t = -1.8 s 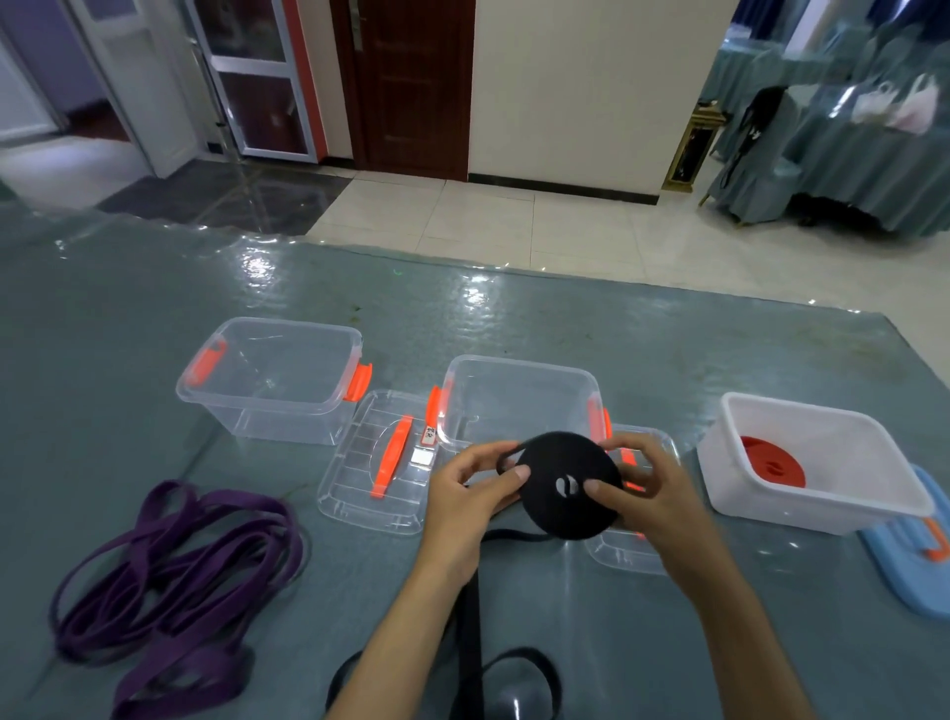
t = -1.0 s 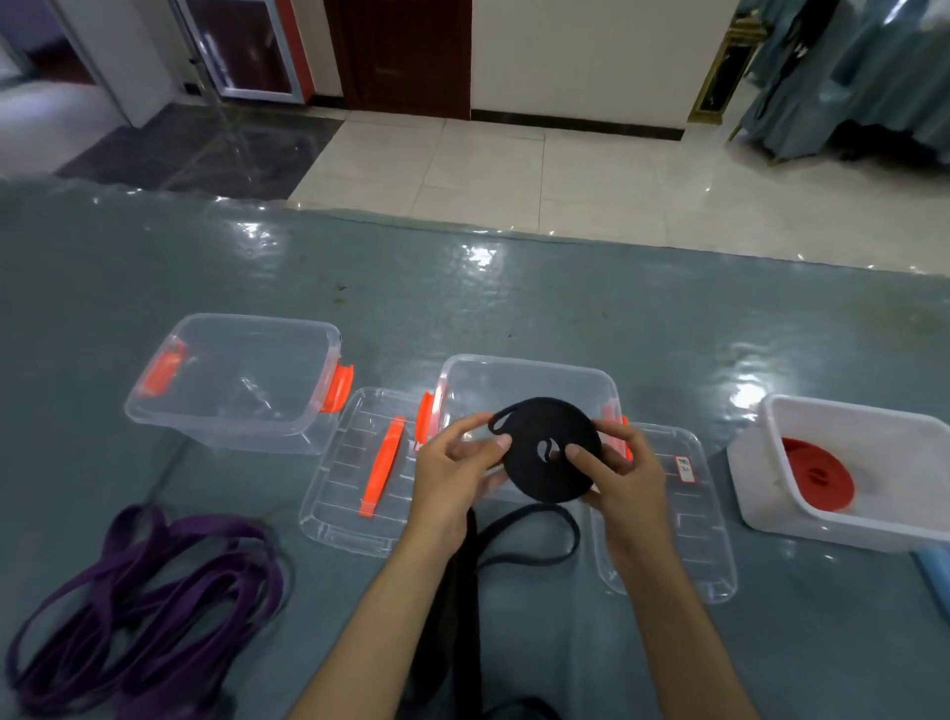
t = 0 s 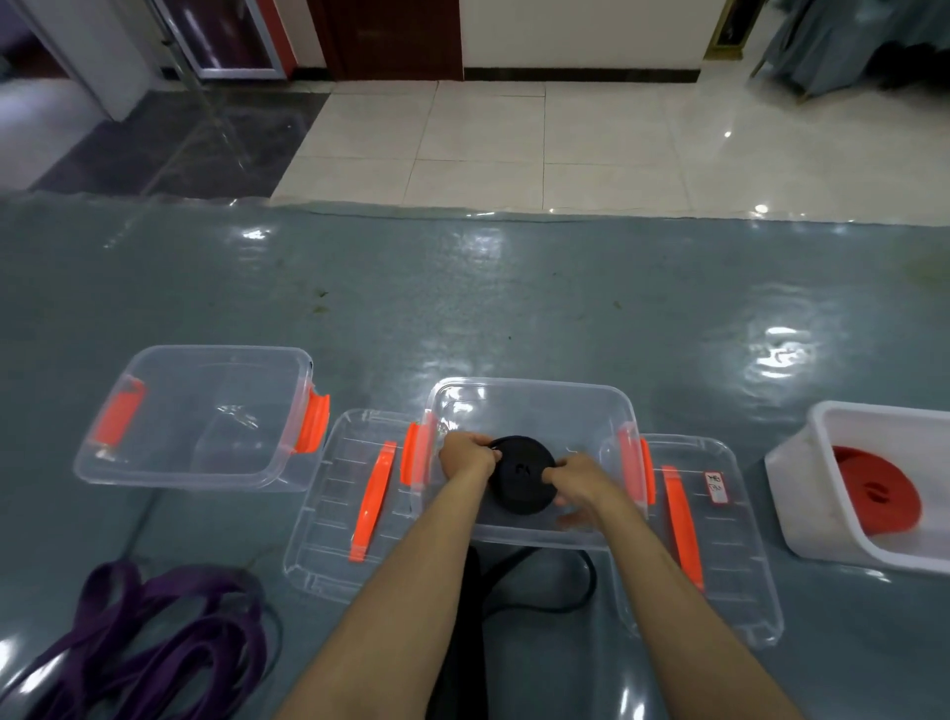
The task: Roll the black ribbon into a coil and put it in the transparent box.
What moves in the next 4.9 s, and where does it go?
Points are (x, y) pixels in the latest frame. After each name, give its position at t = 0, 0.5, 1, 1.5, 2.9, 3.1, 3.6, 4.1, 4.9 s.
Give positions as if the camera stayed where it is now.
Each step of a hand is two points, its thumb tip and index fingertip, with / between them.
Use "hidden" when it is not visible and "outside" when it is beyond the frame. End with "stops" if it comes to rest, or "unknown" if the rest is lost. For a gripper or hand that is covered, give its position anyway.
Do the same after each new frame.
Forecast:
black ribbon: (469, 624) (469, 624) (469, 624) (474, 629) (511, 644) (517, 651) (522, 650) (533, 626) (527, 582)
left hand: (498, 458)/(491, 444) (482, 448)/(481, 450) (462, 561)/(472, 551) (459, 696)/(452, 671) outside outside/(528, 719) outside outside outside
right hand: (546, 480)/(547, 483) (541, 464)/(543, 446) (601, 614)/(582, 596) outside (573, 695)/(540, 677) outside/(557, 686) outside outside outside

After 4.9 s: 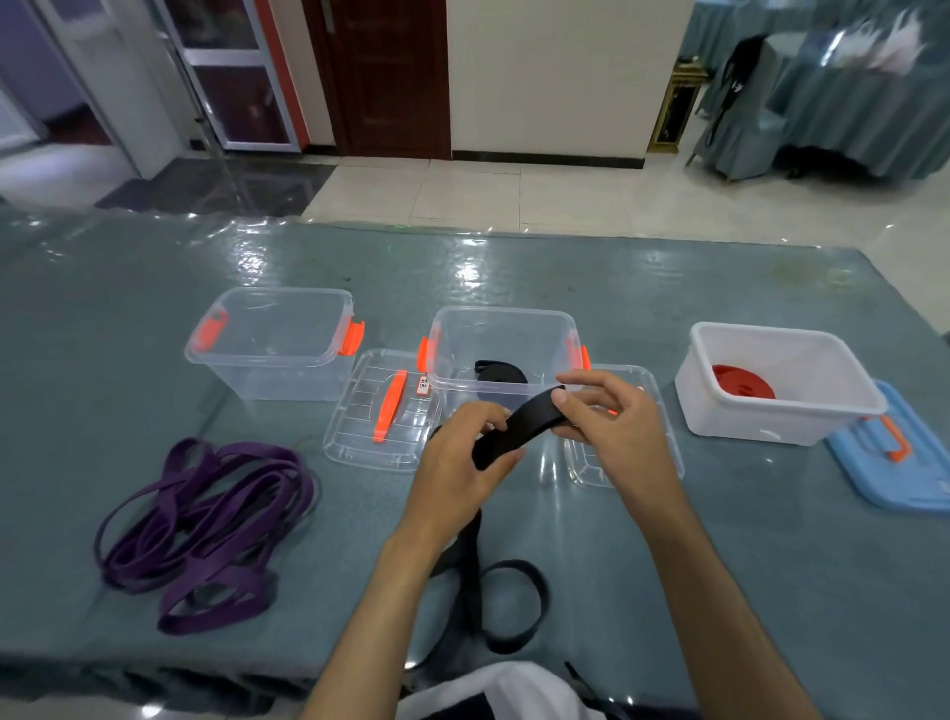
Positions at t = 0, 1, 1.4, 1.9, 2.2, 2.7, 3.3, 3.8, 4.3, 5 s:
black ribbon: (505, 438) (495, 381) (489, 381) (498, 379) (507, 366) (531, 369) (533, 388) (537, 356) (532, 341) (526, 328)
left hand: (522, 449)/(509, 427) (521, 387)/(508, 368) (520, 375)/(511, 371) (515, 383)/(519, 357) (516, 373)/(506, 359) (518, 381)/(520, 351) (525, 377)/(531, 367) (543, 377)/(534, 346) (525, 365)/(526, 326) (521, 352)/(522, 317)
right hand: (557, 392)/(558, 379) (528, 363)/(528, 363) (521, 369)/(500, 378) (524, 367)/(522, 352) (527, 383)/(531, 355) (544, 384)/(549, 363) (530, 405)/(545, 385) (552, 365)/(554, 352) (544, 353)/(552, 339) (548, 347)/(551, 333)

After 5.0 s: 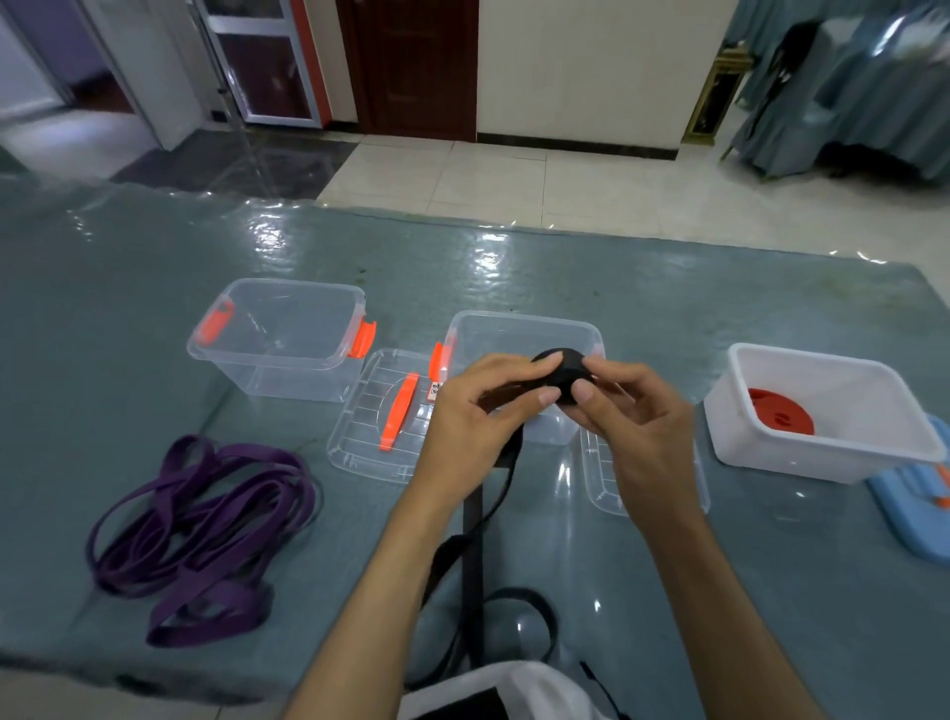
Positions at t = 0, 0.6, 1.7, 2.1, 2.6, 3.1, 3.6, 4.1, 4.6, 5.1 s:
black ribbon: (561, 376) (574, 404) (563, 392) (560, 386) (551, 391) (564, 382) (551, 375) (556, 374) (560, 373) (555, 381)
left hand: (549, 392)/(554, 353) (570, 405)/(574, 365) (557, 412)/(556, 360) (562, 408)/(552, 354) (545, 397)/(536, 345) (549, 402)/(540, 355) (534, 392)/(529, 340) (538, 387)/(532, 340) (544, 390)/(535, 345) (530, 391)/(526, 352)
right hand: (581, 389)/(585, 370) (595, 403)/(605, 395) (577, 397)/(598, 389) (578, 397)/(591, 377) (560, 396)/(583, 377) (578, 376)/(599, 359) (582, 374)/(587, 356) (578, 367)/(599, 366) (580, 366)/(596, 348) (575, 386)/(596, 380)

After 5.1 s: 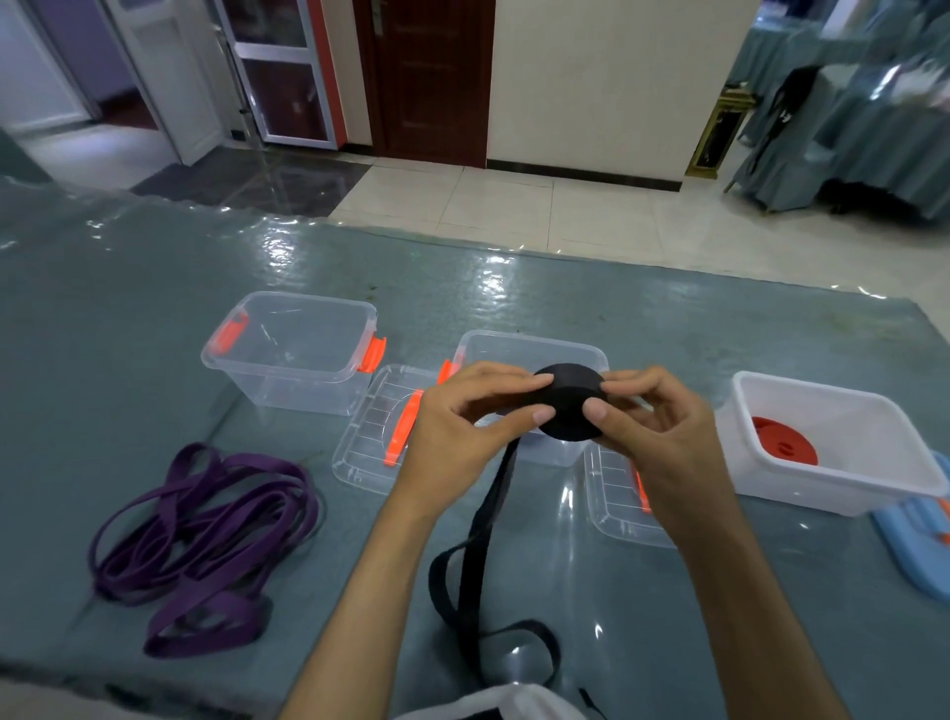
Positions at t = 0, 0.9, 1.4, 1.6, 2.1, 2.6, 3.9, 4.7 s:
black ribbon: (567, 401) (566, 412) (574, 407) (563, 414) (573, 397) (574, 387) (589, 401) (583, 387)
left hand: (543, 410)/(540, 372) (557, 412)/(550, 375) (557, 418)/(557, 376) (555, 414)/(549, 373) (546, 407)/(543, 365) (545, 400)/(542, 354) stops
right hand: (587, 406)/(607, 401) (587, 403)/(605, 392) (598, 401)/(605, 376) (579, 418)/(608, 408) (593, 395)/(610, 375) (599, 380)/(626, 375) (614, 391)/(632, 365) (621, 383)/(625, 352)

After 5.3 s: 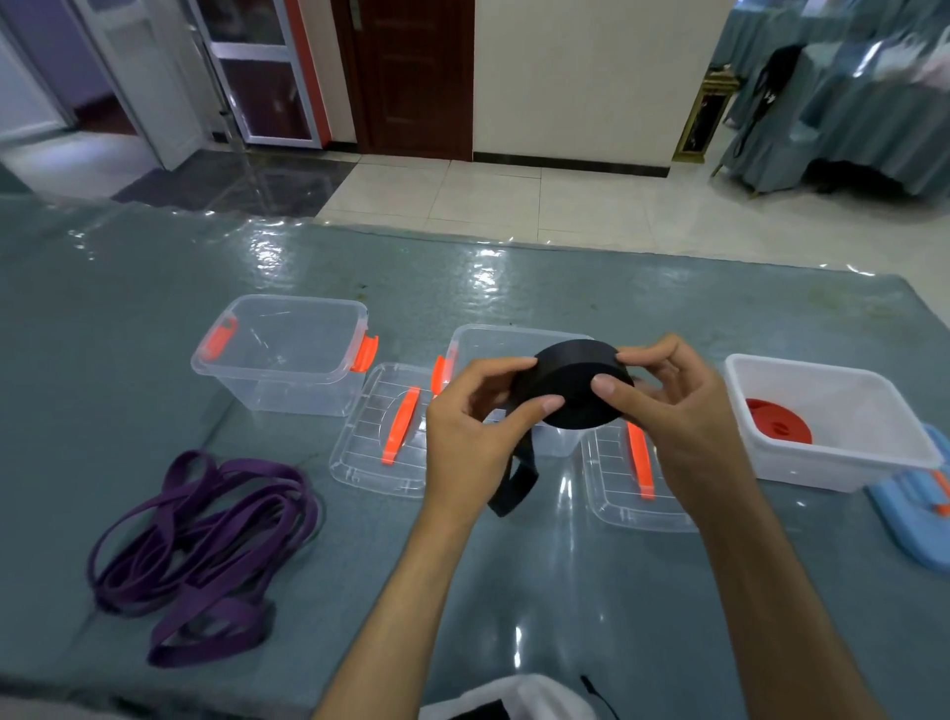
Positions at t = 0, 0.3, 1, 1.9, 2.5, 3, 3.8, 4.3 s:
black ribbon: (576, 384) (569, 395) (543, 403) (564, 400) (562, 450) (552, 486) (608, 551) (706, 553)
left hand: (553, 396)/(533, 354) (552, 386)/(533, 355) (526, 388)/(507, 357) (541, 399)/(540, 365) (548, 444)/(543, 400) (536, 477)/(528, 432) (589, 531)/(589, 489) (660, 528)/(632, 481)
right hand: (597, 378)/(624, 365) (588, 398)/(621, 383) (572, 396)/(599, 393) (595, 396)/(621, 373) (599, 441)/(617, 422) (584, 476)/(603, 448) (619, 530)/(631, 498) (725, 534)/(716, 500)

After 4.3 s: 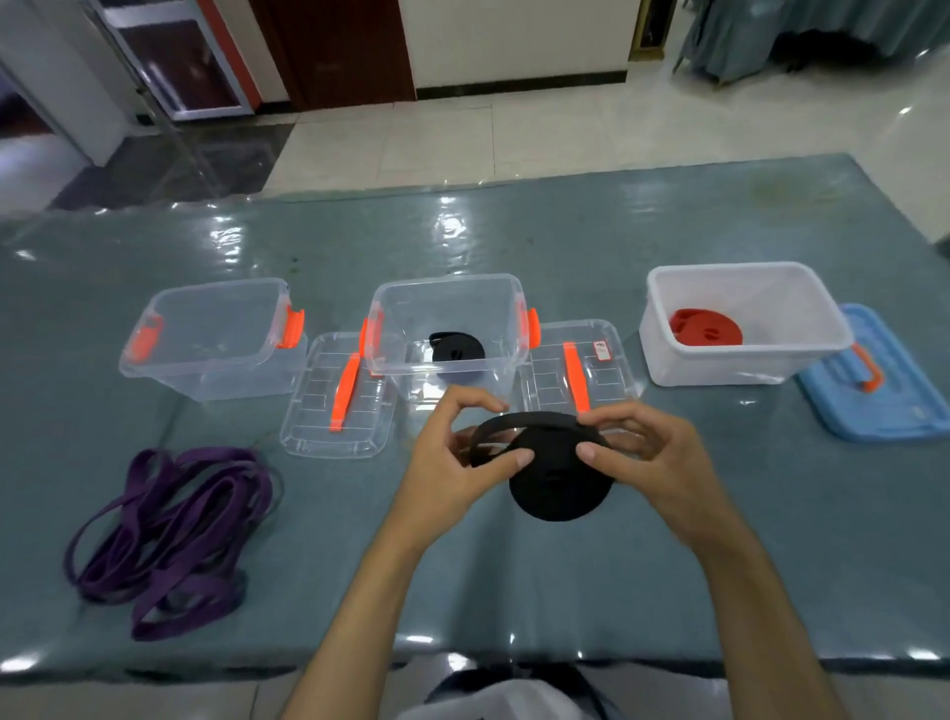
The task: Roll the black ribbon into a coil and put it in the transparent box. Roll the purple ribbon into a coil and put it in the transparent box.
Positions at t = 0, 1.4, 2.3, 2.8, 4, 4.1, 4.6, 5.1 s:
black ribbon: (557, 469) (457, 326) (456, 351) stops
purple ribbon: (175, 534) (175, 534) (175, 534) (175, 534) (205, 529) (199, 529) (176, 501) (149, 507)
left hand: (527, 453)/(499, 414) (431, 313)/(427, 305) (422, 338)/(420, 332) (354, 411)/(362, 392) (157, 539)/(164, 527) (156, 576)/(177, 542) (136, 477)/(138, 463) (107, 480)/(97, 449)
right hand: (580, 448)/(580, 418) (471, 317)/(467, 309) (465, 333)/(468, 324) (458, 432)/(459, 418) (206, 536)/(233, 529) (212, 510)/(233, 501) (128, 497)/(158, 483) (90, 443)/(100, 428)

